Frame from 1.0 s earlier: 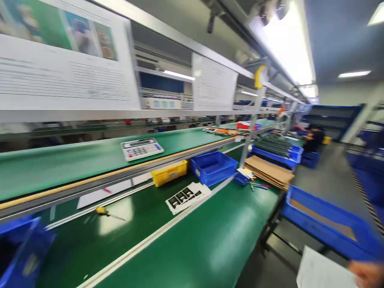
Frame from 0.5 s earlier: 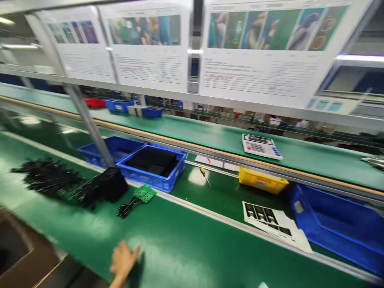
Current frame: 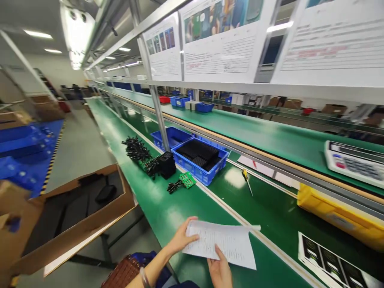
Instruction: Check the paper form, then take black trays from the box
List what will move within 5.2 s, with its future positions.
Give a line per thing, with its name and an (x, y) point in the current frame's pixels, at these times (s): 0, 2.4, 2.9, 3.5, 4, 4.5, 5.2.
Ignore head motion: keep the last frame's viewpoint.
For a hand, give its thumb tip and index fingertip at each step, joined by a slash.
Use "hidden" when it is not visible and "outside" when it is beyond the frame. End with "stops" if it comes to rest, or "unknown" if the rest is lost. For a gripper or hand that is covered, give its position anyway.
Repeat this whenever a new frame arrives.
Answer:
white paper form: (221, 242) (206, 218) (206, 218) (204, 210) (205, 214) (198, 214) (202, 212)

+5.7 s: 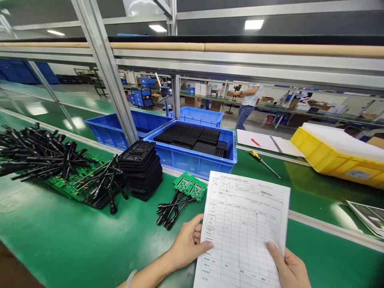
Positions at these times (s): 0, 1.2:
white paper form: (243, 235) (249, 218)
right hand: (265, 240)/(259, 242) (295, 223)/(296, 221)

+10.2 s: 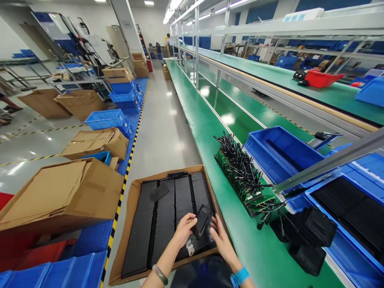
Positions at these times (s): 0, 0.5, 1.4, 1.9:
black plastic tray: (202, 221) (191, 219) (270, 243) (319, 258)
black plastic tray: (196, 244) (194, 240) (191, 235) (228, 223)
left hand: (199, 219)/(197, 221) (182, 213)/(197, 211) (190, 226)/(190, 230) (222, 222)/(217, 214)
right hand: (213, 228)/(211, 217) (185, 226)/(196, 204) unknown

